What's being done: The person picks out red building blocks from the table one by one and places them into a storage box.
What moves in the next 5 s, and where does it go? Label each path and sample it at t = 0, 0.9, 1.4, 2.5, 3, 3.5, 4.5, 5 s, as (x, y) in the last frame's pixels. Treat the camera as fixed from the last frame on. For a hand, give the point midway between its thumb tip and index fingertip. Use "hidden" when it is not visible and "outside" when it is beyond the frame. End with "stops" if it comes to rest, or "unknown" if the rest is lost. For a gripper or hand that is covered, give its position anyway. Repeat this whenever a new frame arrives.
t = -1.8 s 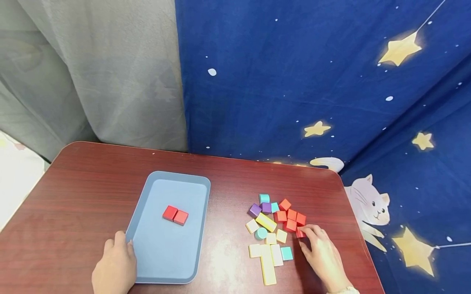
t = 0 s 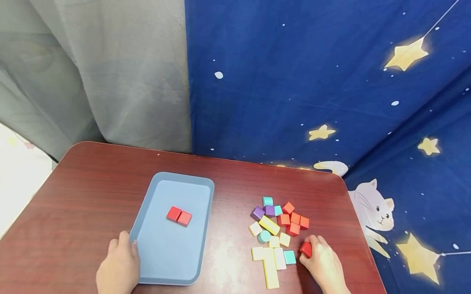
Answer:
red cube block: (305, 249) (283, 238) (264, 239) (224, 236) (204, 233) (188, 229) (185, 224) (182, 221)
red cube block: (185, 219) (185, 219) (185, 219) (185, 219) (185, 219) (185, 219) (179, 217) (175, 215)
right hand: (302, 251) (276, 239) (257, 240) (217, 237) (197, 234) (184, 231) (183, 225) (178, 223)

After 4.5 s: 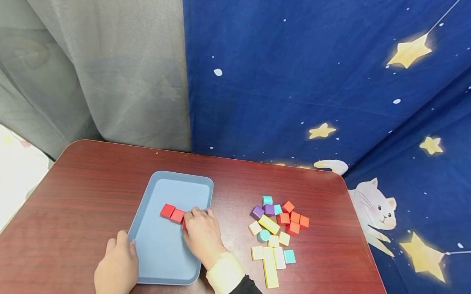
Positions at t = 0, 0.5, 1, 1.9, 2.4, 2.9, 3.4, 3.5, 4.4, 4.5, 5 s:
right hand: (182, 225) (177, 223) (175, 221) (175, 220) (187, 222) (208, 225) (239, 228) (244, 229) (275, 238) (275, 237) (284, 232)

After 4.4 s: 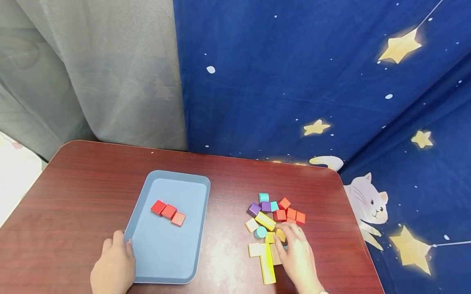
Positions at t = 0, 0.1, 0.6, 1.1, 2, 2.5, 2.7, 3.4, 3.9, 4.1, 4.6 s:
red cube block: (291, 221) (291, 221) (291, 221) (287, 225) (290, 229) (290, 229) (288, 228) (265, 227) (240, 226) (227, 227) (205, 229)
right hand: (271, 234) (272, 234) (280, 228) (282, 225) (281, 227) (280, 227) (279, 225) (258, 228) (232, 228) (219, 227) (196, 228)

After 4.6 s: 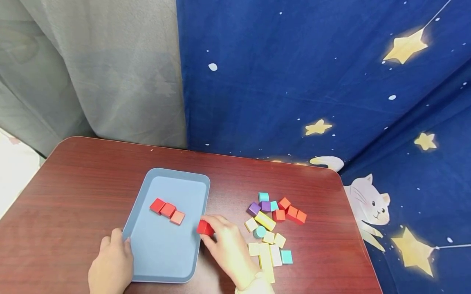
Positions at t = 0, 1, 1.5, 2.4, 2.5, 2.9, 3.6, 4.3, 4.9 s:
red cube block: (205, 229) (181, 228) (180, 230) (176, 227) (176, 227) (177, 227) (182, 225) stops
right hand: (196, 227) (176, 227) (175, 230) (174, 227) (174, 226) (172, 226) (190, 226) (238, 239) (267, 236)

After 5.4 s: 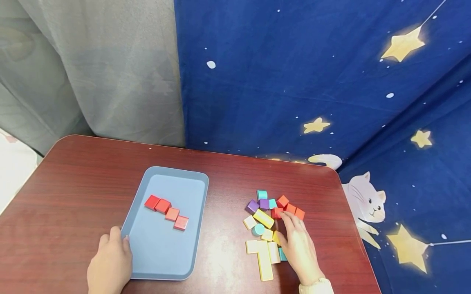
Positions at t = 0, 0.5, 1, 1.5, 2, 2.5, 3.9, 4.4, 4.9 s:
red cube block: (181, 223) (181, 223) (181, 223) (181, 223) (181, 223) (181, 223) (181, 223) (179, 229) (177, 232)
red cube block: (277, 213) (277, 213) (273, 214) (274, 215) (276, 215) (256, 207) (188, 211) (182, 212) (179, 214)
right hand: (274, 224) (273, 219) (270, 217) (269, 217) (269, 216) (249, 207) (182, 210) (177, 212) (177, 213)

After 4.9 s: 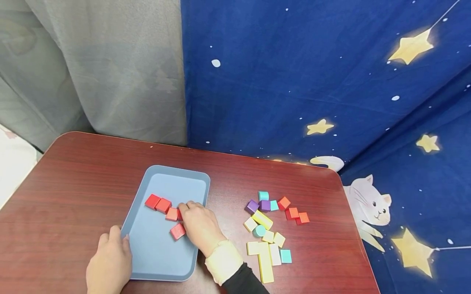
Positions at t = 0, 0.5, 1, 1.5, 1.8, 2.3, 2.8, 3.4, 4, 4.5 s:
red cube block: (292, 213) (292, 213) (292, 213) (292, 213) (292, 213) (292, 213) (289, 214) (288, 215) (287, 220) (280, 217)
right hand: (178, 213) (179, 211) (196, 212) (241, 218) (260, 221) (281, 226) (286, 219) (285, 216) (281, 221) (275, 217)

